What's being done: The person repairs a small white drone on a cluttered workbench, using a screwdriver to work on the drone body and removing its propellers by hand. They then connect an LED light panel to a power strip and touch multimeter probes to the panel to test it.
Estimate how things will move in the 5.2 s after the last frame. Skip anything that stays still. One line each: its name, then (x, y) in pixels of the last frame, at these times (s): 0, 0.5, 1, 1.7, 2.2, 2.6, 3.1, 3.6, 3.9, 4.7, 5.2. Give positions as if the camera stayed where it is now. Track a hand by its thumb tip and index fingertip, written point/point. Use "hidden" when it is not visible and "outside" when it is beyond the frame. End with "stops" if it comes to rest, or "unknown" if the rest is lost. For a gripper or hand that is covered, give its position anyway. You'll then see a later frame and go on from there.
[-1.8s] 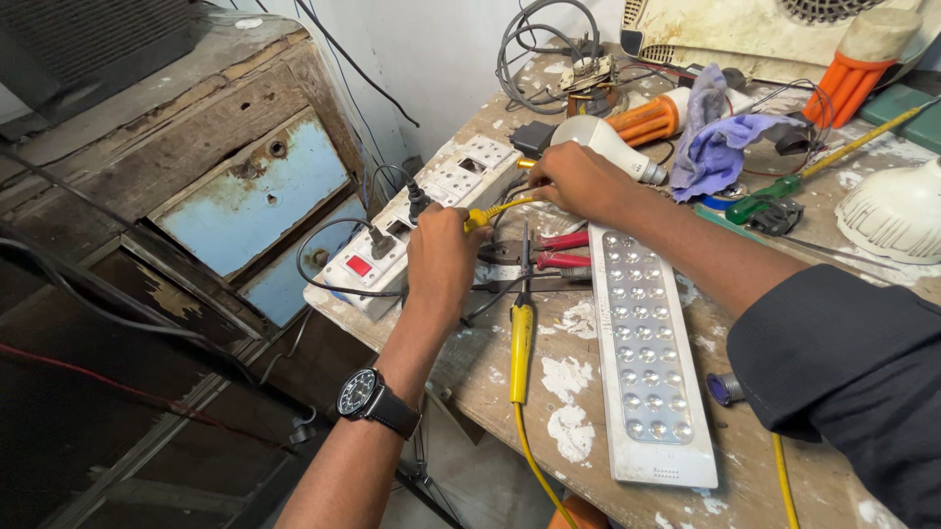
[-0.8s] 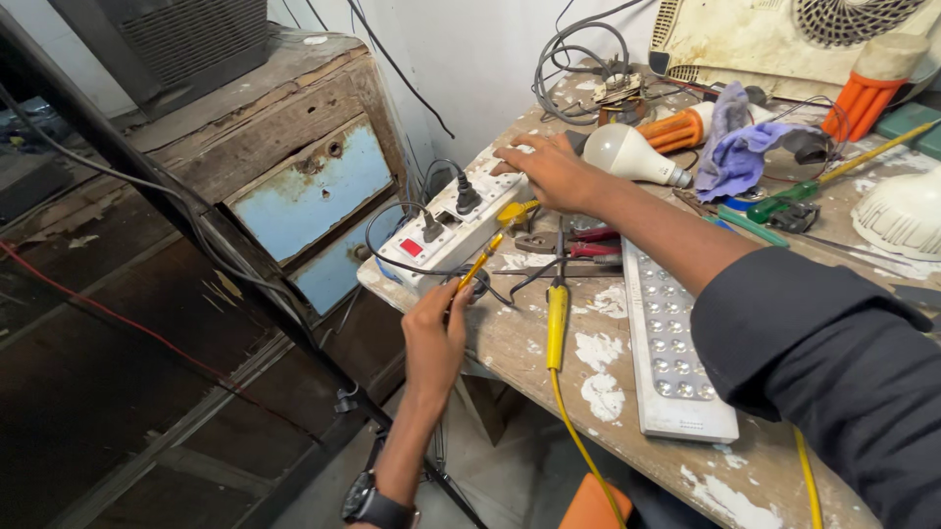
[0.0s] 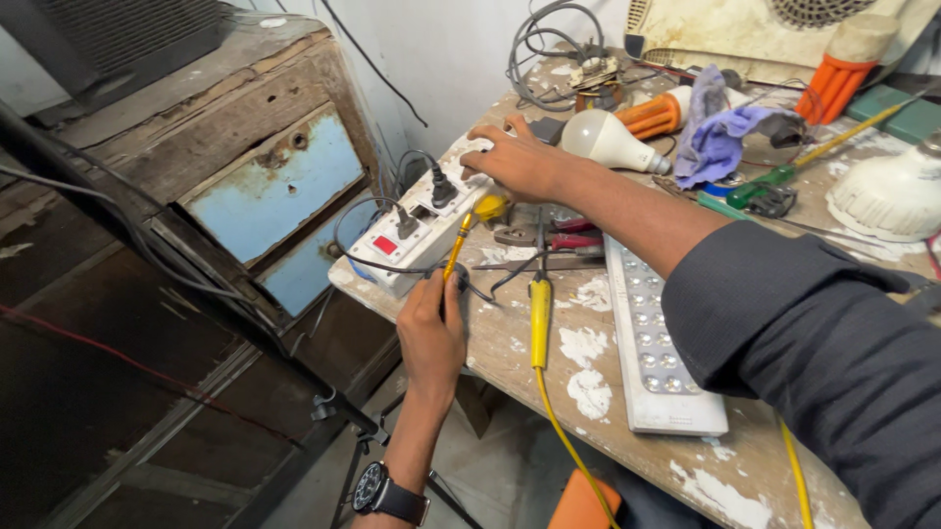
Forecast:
white LED light panel: (653, 331) (653, 331) (653, 331) (653, 331) (653, 331) (653, 331) (653, 331) (653, 331) (653, 331) (653, 331) (659, 313)
small yellow tester screwdriver: (457, 247) (454, 246) (471, 209) (649, 225) (655, 217) (659, 218) (661, 218) (644, 207) (627, 193) (622, 277) (616, 319)
left hand: (453, 279)/(447, 273) (448, 276)/(441, 270) (468, 244)/(463, 245) (625, 253)/(608, 254) (629, 243)/(614, 244) (633, 240)/(620, 241) (637, 239)/(621, 241) (625, 236)/(613, 241) (605, 217)/(604, 230) (540, 240)/(545, 224) (547, 246)/(553, 241)
right hand: (497, 183)/(460, 168) (618, 190)/(589, 205) (702, 234)/(697, 223) (652, 272)/(640, 247) (648, 253)/(632, 240) (661, 253)/(643, 233) (662, 257)/(645, 244) (645, 251)/(640, 234) (674, 225)/(667, 213) (652, 283)/(614, 272) (634, 325)/(591, 305)

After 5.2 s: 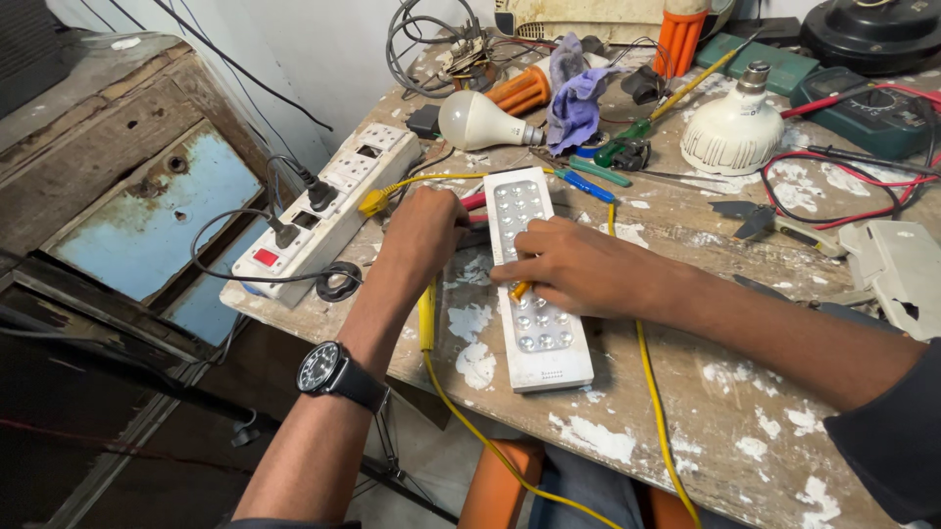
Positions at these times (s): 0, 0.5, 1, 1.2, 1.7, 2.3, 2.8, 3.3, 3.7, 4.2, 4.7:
white LED light panel: (535, 276) (545, 272) (537, 276) (535, 271) (524, 250) (519, 221) (542, 216) (545, 226) (540, 228) stops
small yellow tester screwdriver: (520, 289) (591, 186) (559, 218) (551, 211) (569, 180) (584, 165) (603, 158) (603, 165) (603, 169) stops
black power cord with plug: (257, 279) (261, 279) (261, 279) (262, 279) (260, 275) (264, 271) (269, 280) (267, 287) (263, 292) (259, 300) (262, 292)
left hand: (456, 230)/(461, 225) (455, 214)/(462, 195) (460, 212)/(459, 217) (453, 211)/(458, 213) (447, 197)/(458, 192) (440, 183)/(442, 185) (458, 181)/(460, 162) (456, 180)/(459, 162) (459, 182)/(454, 169) (463, 184)/(448, 190) (462, 179)/(448, 189)
right hand: (539, 292)/(496, 280) (555, 220)/(584, 223) (532, 253)/(574, 256) (518, 235)/(549, 253) (519, 214)/(511, 205) (531, 187)/(519, 179) (573, 166)/(544, 172) (575, 172)/(548, 178) (565, 181)/(544, 182) (562, 186)/(543, 189) (548, 197)/(542, 197)

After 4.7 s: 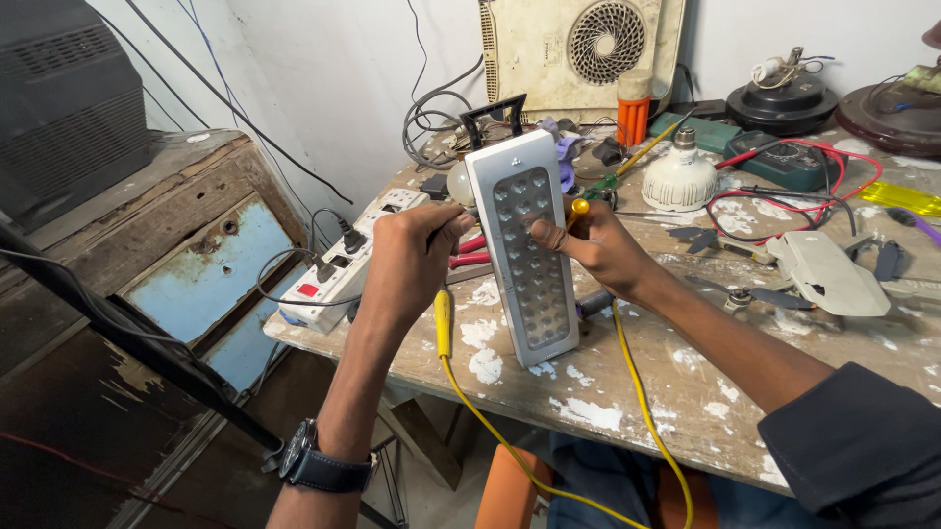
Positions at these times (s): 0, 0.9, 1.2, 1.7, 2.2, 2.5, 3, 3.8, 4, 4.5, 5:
white LED light panel: (526, 250) (525, 245) (536, 240) (530, 240) (532, 239) (531, 239) (530, 238) (530, 237) (538, 234) (531, 244) (522, 250)
small yellow tester screwdriver: (578, 212) (573, 210) (585, 203) (577, 208) (581, 209) (580, 209) (578, 211) (579, 206) (590, 197) (564, 191) (550, 199)
black power cord with plug: (312, 303) (316, 300) (316, 298) (367, 295) (371, 292) (372, 290) (372, 290) (384, 270) (392, 266) (392, 274) (386, 289)
left hand: (467, 217)/(456, 226) (474, 205)/(463, 210) (465, 194)/(466, 189) (312, 258)/(300, 258) (325, 251)/(314, 250) (320, 252)/(312, 252) (317, 252)/(308, 252) (327, 214)/(320, 216) (355, 198)/(347, 198) (361, 196)/(354, 192) (369, 198)/(364, 202)
right hand: (537, 232)/(533, 235) (533, 225)/(530, 233) (549, 212)/(540, 226) (540, 216)/(544, 234) (542, 218)/(537, 228) (540, 220)/(539, 233) (539, 221)/(537, 232) (538, 222)/(539, 232) (548, 204)/(539, 209) (529, 200)/(522, 207) (518, 208)/(513, 220)

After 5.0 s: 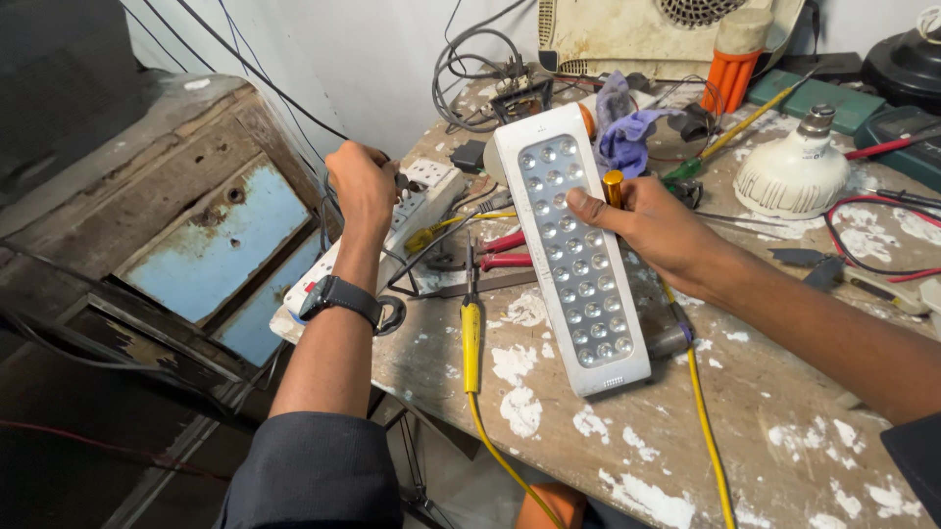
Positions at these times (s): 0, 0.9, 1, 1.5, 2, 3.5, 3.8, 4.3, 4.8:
small yellow tester screwdriver: (613, 188) (604, 191) (602, 190) (597, 194) (599, 194) (606, 198) (611, 198) (631, 193) (642, 196)
black power cord with plug: (410, 267) (401, 270) (401, 269) (402, 271) (402, 272) (413, 272) (416, 273) (414, 258) (512, 197)
left hand: (393, 163)/(387, 167) (383, 173)/(379, 177) (384, 175)/(381, 178) (389, 178)/(387, 184) (391, 179)/(388, 182) (392, 187)/(390, 190) (393, 188)/(392, 194) (456, 168)/(459, 180) (508, 198)/(506, 201)
right hand: (572, 200)/(563, 209) (566, 203)/(555, 216) (564, 203)/(551, 215) (557, 208)/(549, 219) (560, 208)/(549, 220) (569, 209)/(557, 225) (572, 212)/(559, 225) (590, 201)/(574, 218) (594, 211)/(584, 219)

